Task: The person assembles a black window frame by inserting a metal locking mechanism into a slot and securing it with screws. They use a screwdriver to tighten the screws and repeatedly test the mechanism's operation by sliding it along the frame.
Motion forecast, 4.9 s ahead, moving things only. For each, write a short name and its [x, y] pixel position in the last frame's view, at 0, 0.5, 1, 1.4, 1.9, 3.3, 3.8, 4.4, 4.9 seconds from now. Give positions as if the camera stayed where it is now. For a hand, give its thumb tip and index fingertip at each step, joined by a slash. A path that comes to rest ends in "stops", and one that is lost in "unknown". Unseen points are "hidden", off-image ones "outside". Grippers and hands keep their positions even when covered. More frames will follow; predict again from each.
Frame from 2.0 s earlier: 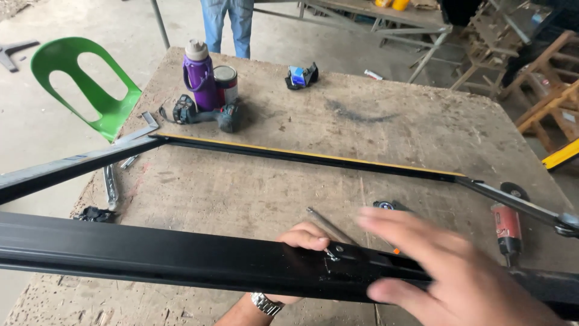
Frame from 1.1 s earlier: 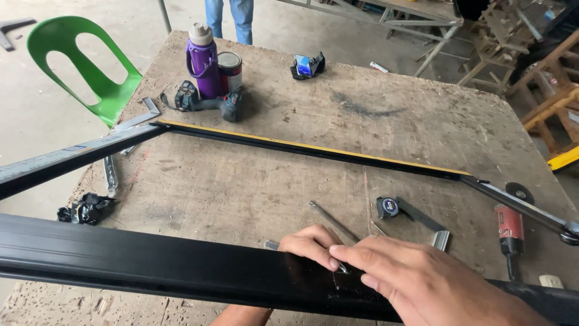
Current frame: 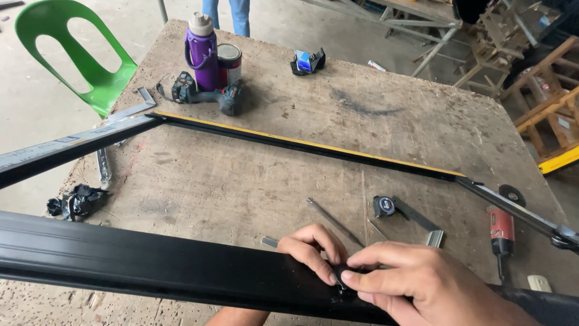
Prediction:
black window frame: [262, 280] [265, 286] [267, 288] [248, 291] [246, 293] hidden hidden [293, 302] [293, 300]
black metal locking mechanism: [357, 273] [357, 282] [359, 286] [353, 294] [351, 283] [357, 286] [369, 287] [383, 289] [369, 291]
left hand: [328, 282]/[331, 284] [317, 283]/[329, 292] [309, 281]/[327, 292] [314, 290]/[326, 295] [302, 289]/[322, 296] unknown
right hand: [362, 291]/[342, 282] [373, 302]/[341, 298] [364, 317]/[349, 309] [367, 317]/[352, 309] [355, 308]/[322, 297] [357, 298]/[357, 291] [341, 301]/[349, 301] [375, 299]/[357, 286] [367, 305]/[376, 296]

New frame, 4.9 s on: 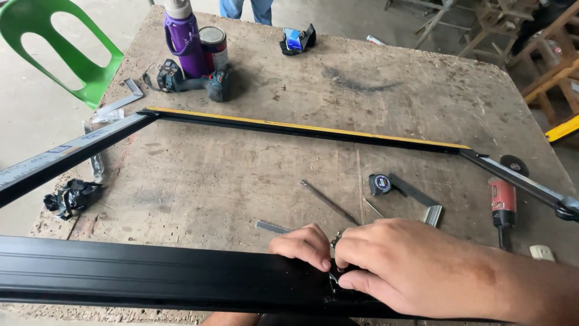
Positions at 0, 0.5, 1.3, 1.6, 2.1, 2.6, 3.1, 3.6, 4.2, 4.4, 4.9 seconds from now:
black window frame: [262, 283] [268, 279] [261, 269] [238, 266] [228, 273] [245, 305] outside [249, 316] stops
black metal locking mechanism: [342, 270] [346, 261] [354, 261] [371, 243] [390, 224] [352, 267] [371, 251] [362, 291] [299, 320] [317, 316] [358, 299]
large orange-handled screwdriver: [375, 210] [375, 210] [375, 210] [375, 210] [375, 210] [375, 210] [375, 210] [375, 210] [375, 210] [399, 226] [414, 271]
left hand: [314, 269]/[327, 270] [322, 269]/[334, 267] [324, 262]/[334, 262] [296, 250]/[324, 244] [289, 263]/[313, 235] [293, 289]/[302, 282] outside outside [298, 287]/[302, 282] [310, 285]/[306, 275] [361, 268]/[352, 256]
right hand: [340, 283]/[351, 274] [353, 274]/[342, 258] [361, 273]/[344, 248] [378, 249]/[360, 227] [386, 226]/[382, 198] [345, 277]/[333, 265] [363, 242]/[357, 226] [365, 276]/[362, 266] [394, 262]/[399, 244] [410, 245]/[424, 228] [457, 286]/[436, 274]

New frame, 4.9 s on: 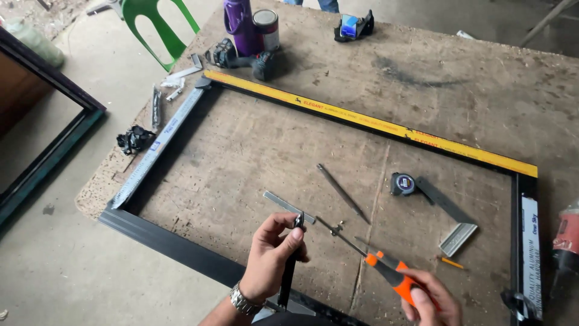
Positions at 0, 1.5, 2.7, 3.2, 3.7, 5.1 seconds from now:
black metal locking mechanism: [290, 261] [259, 224] [256, 257] [251, 262] [253, 252] [207, 238]
large orange-handled screwdriver: [380, 266] [357, 251] [345, 271] [334, 266] [337, 254] [319, 220]
left hand: [301, 233]/[300, 223] [271, 218]/[273, 201] [264, 226]/[264, 225] [251, 219]/[254, 228] [249, 211]/[257, 219] [198, 203]/[213, 196]
right hand: [416, 290]/[399, 273] [392, 268]/[377, 252] [388, 283]/[385, 260] [356, 289]/[366, 270] [357, 275]/[365, 258] [442, 270]/[443, 259]

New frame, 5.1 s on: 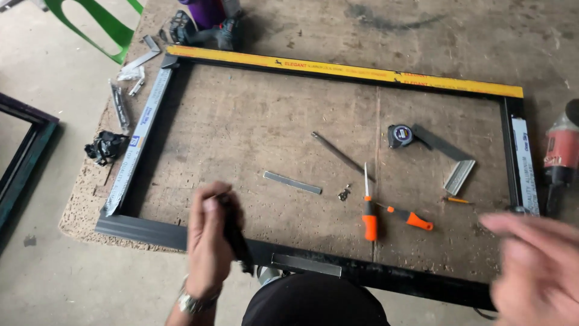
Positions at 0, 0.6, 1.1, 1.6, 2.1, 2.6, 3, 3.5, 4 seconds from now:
black window frame: [262, 254] [262, 254] [262, 254] [262, 254] [262, 254] [262, 254] [262, 254] [272, 243] [280, 214]
black metal locking mechanism: [235, 235] [258, 238] [283, 240] [341, 185] [288, 251] [313, 215] [337, 193] [334, 219] [373, 163]
blue sunglasses: hidden hidden [412, 250] [385, 168] [408, 62] [410, 47] stops

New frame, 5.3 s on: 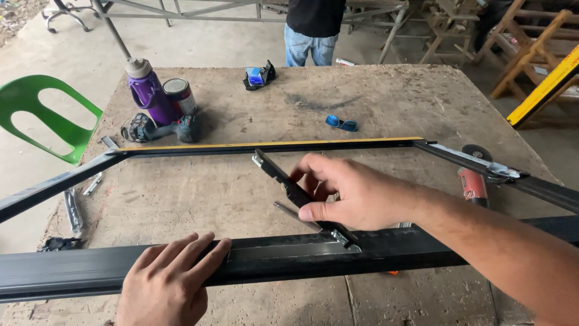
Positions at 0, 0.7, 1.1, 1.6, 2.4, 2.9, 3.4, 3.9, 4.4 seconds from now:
black window frame: [258, 259] [260, 255] [259, 255] [260, 254] [263, 251] [263, 249] [241, 250] [220, 250] [216, 252]
black metal locking mechanism: [303, 199] [309, 193] [297, 202] [293, 205] [289, 226] [291, 228] [290, 233] [268, 228] [277, 227]
left hand: [188, 280]/[228, 241] [185, 274]/[229, 237] [190, 276]/[229, 236] [188, 277]/[229, 234] [187, 259]/[227, 227] [185, 261]/[218, 217] [184, 273]/[225, 219] [195, 267]/[225, 223] [196, 257]/[211, 235]
right hand: [301, 215]/[289, 187] [304, 208]/[294, 173] [304, 228]/[293, 194] [299, 230]/[287, 198] [327, 245]/[293, 219] [335, 236]/[315, 233] [336, 239]/[318, 242] [266, 241]/[244, 217] [242, 235]/[224, 227]

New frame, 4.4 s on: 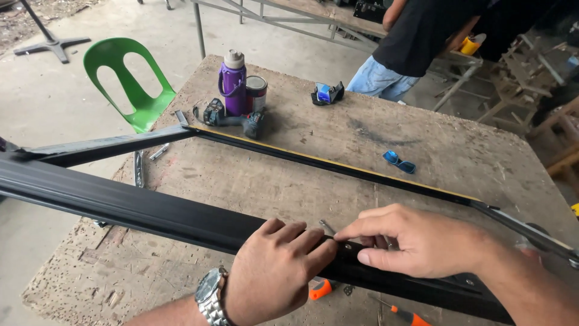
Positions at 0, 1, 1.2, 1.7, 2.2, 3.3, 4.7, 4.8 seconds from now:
black window frame: [335, 265] [344, 258] [345, 260] [343, 266] [343, 263] [344, 269] [345, 277] [347, 276]
black metal locking mechanism: [398, 260] [370, 238] [369, 242] [370, 244] [372, 245] [375, 252] [382, 260] [384, 261]
left hand: [306, 263]/[327, 247] [311, 255]/[338, 234] [304, 256]/[336, 234] [307, 264]/[337, 237] [308, 256]/[330, 248] [311, 258]/[337, 251] [315, 271]/[348, 252] [315, 269]/[349, 251]
right hand: [359, 257]/[334, 242] [368, 245]/[353, 233] [366, 248]/[356, 241] [362, 261]/[337, 237] [357, 251]/[364, 249] [360, 257]/[354, 260] [365, 265]/[351, 261] [365, 264]/[344, 259]

